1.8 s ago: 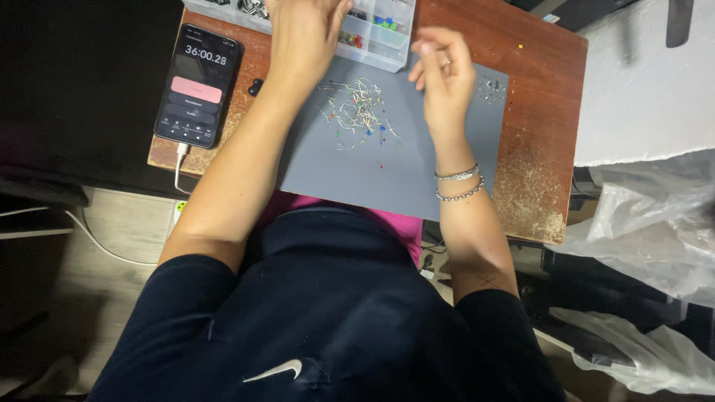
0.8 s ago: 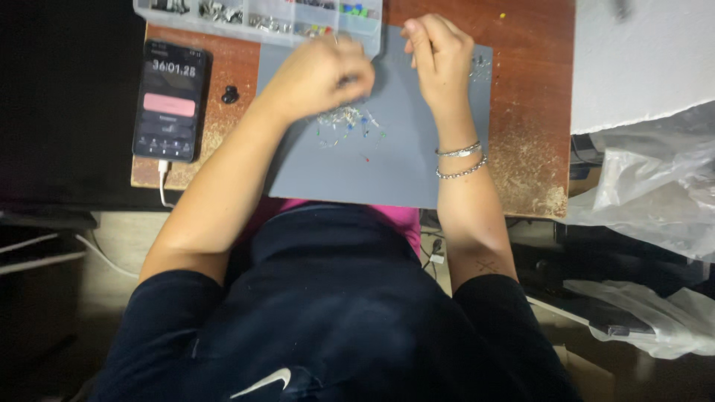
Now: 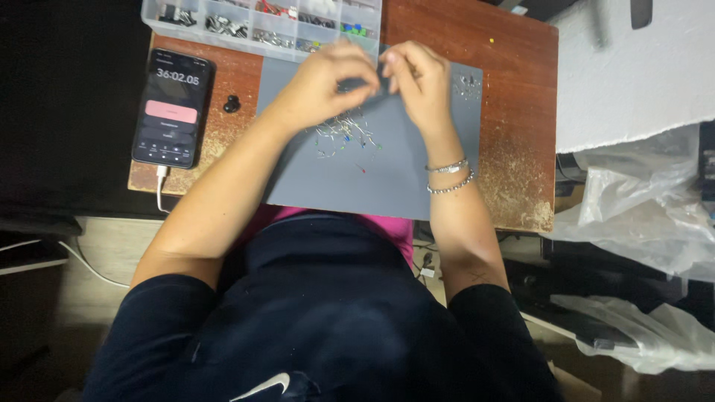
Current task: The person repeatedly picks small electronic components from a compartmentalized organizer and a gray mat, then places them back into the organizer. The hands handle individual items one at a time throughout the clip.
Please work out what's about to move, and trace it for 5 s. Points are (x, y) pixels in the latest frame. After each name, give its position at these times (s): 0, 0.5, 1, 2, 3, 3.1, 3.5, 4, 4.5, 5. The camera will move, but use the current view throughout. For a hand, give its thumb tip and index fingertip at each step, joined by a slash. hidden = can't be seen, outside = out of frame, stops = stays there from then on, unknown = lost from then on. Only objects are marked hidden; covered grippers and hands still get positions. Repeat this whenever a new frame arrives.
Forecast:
small wire-lead component: (379, 76) (375, 61) (369, 67) hidden hidden hidden hidden hidden hidden hidden
small wire-lead component: hidden hidden hidden hidden hidden hidden hidden hidden (355, 98) (379, 60)
left hand: (373, 90)/(373, 94) (369, 60)/(381, 60) (368, 61)/(372, 62) (306, 19)/(308, 26) (311, 31)/(329, 26) (311, 30)/(329, 26) (352, 68)/(344, 59) (353, 131)/(346, 134) (350, 115)/(346, 110) (373, 68)/(376, 59)
right hand: (390, 55)/(383, 67) (376, 67)/(373, 66) (369, 74)/(374, 76) (392, 50)/(380, 60) (325, 113)/(322, 117) (332, 110)/(328, 115) (355, 89)/(357, 91) (359, 83)/(359, 84) (360, 83)/(354, 86) (384, 60)/(376, 73)

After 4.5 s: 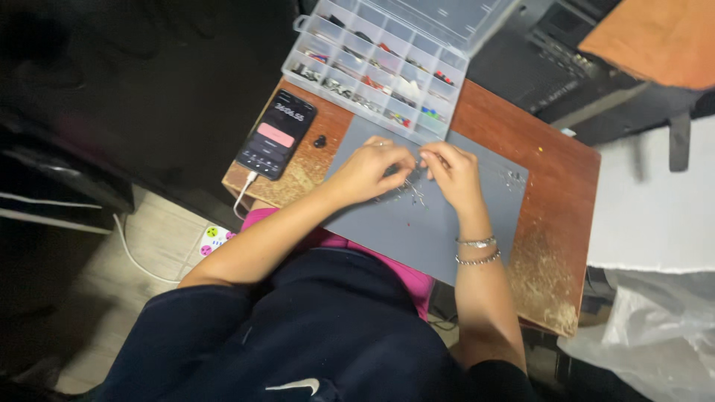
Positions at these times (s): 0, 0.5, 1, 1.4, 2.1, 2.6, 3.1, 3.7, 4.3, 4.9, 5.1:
small wire-lead component: (418, 163) (444, 139) (435, 139) (436, 140) (434, 139) (433, 140) (432, 139) (426, 141) (423, 146) (422, 150) (419, 151)
left hand: (412, 174)/(410, 170) (440, 143)/(443, 138) (431, 137)/(438, 129) (433, 139)/(434, 129) (429, 139)/(432, 136) (428, 140)/(431, 138) (426, 132)/(427, 127) (425, 139)/(425, 139) (422, 144)/(417, 142) (422, 140)/(416, 143) (419, 131)/(417, 131)
right hand: (423, 153)/(418, 154) (448, 141)/(438, 149) (443, 143)/(438, 143) (445, 141)/(441, 139) (439, 143)/(435, 139) (443, 141)/(435, 141) (442, 142)/(438, 143) (431, 145)/(429, 145) (428, 148)/(425, 152) (425, 153)/(428, 159) (425, 155)/(422, 159)

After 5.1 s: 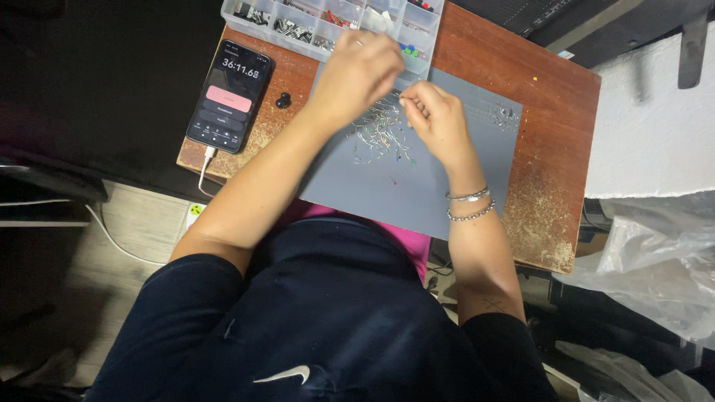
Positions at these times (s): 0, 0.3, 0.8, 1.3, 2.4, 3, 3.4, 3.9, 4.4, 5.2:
small wire-lead component: (401, 96) (412, 85) hidden hidden hidden hidden hidden hidden hidden hidden
left hand: (399, 71)/(397, 72) (407, 85)/(403, 75) (394, 56)/(392, 63) (407, 75)/(400, 69) (394, 118)/(396, 116) (395, 150)/(394, 154) (406, 143)/(400, 146) (404, 146)/(400, 146) (407, 92)/(409, 93) (414, 83)/(414, 81)
right hand: (408, 100)/(406, 105) (421, 88)/(417, 92) (426, 86)/(422, 92) (428, 81)/(423, 86) (438, 76)/(431, 75) (442, 74)/(434, 74) (439, 75)/(431, 76) (439, 74)/(431, 74) (425, 84)/(418, 97) (417, 87)/(414, 93)

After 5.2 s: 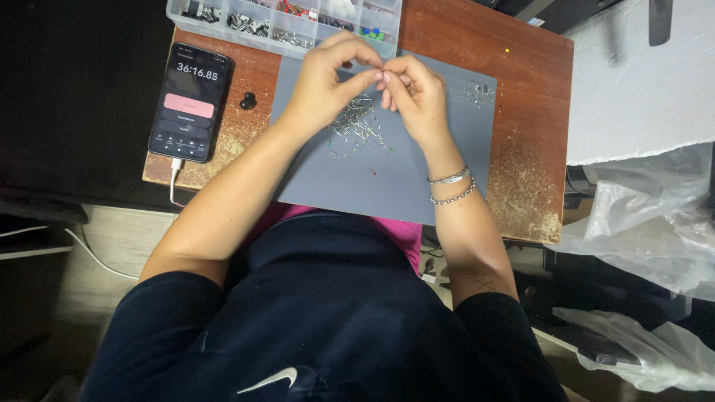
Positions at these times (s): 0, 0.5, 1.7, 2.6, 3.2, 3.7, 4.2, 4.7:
left hand: (380, 71)/(380, 68) (378, 65)/(372, 71) (376, 65)/(370, 66) (379, 61)/(373, 58) (377, 65)/(372, 62) (369, 55)/(372, 64) (371, 50)/(371, 46) (355, 43)/(352, 47)
right hand: (384, 74)/(382, 81) (379, 75)/(378, 83) (384, 76)/(381, 82) (378, 77)/(378, 76) (378, 75)/(377, 82) (382, 71)/(382, 79) (386, 68)/(382, 64) (388, 65)/(382, 63)

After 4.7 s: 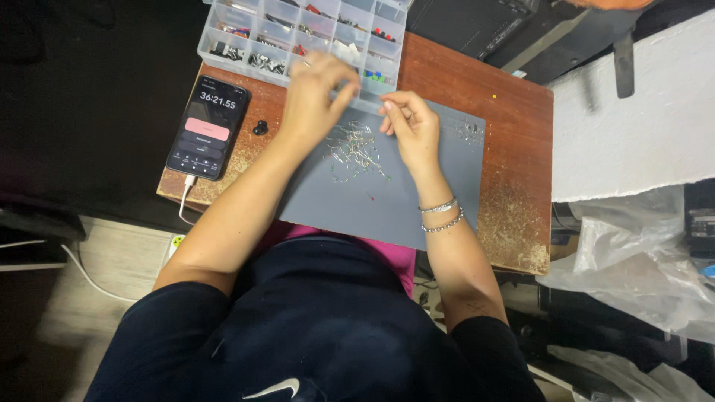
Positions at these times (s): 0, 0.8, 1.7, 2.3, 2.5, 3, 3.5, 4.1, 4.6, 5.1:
left hand: (359, 82)/(357, 85) (327, 79)/(336, 59) (313, 73)/(320, 68) (320, 72)/(322, 69) (324, 72)/(335, 62) (375, 101)/(376, 100) (370, 99)/(368, 102) (374, 99)/(370, 102) (374, 107)/(374, 105) (374, 108)/(372, 108)
right hand: (387, 103)/(383, 100) (400, 99)/(391, 98) (375, 117)/(371, 117) (331, 166)/(335, 171) (334, 156)/(333, 160) (393, 104)/(393, 102) (387, 107)/(385, 100) (377, 112)/(379, 115) stops

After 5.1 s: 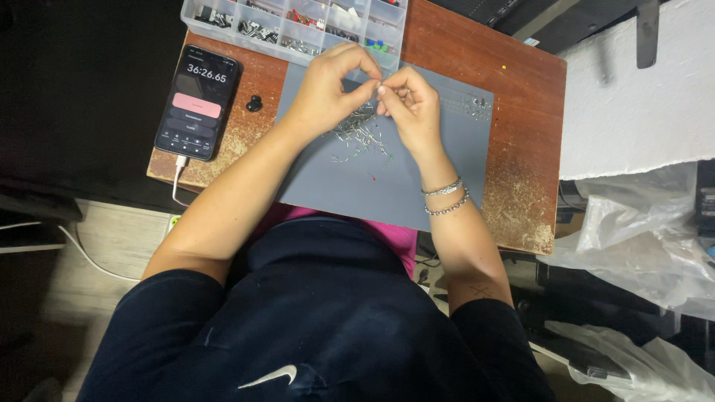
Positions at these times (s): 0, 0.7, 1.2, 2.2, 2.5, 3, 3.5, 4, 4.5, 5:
small wire-lead component: (380, 84) (372, 66) (380, 82) (355, 41) (375, 82) hidden hidden hidden hidden hidden
left hand: (377, 81)/(374, 81) (374, 63)/(373, 63) (381, 79)/(378, 81) (356, 45)/(354, 51) (379, 77)/(372, 78) (349, 49)/(346, 52) (322, 43)/(340, 29) (325, 42)/(345, 26) (325, 40)/(348, 29) (333, 46)/(355, 40)
right hand: (381, 88)/(384, 95) (381, 86)/(384, 91) (380, 87)/(384, 92) (385, 84)/(386, 91) (380, 87)/(380, 91) (387, 82)/(382, 88) (375, 91)/(370, 91) (354, 108)/(349, 108) (359, 104)/(353, 95) (371, 120)/(364, 104)

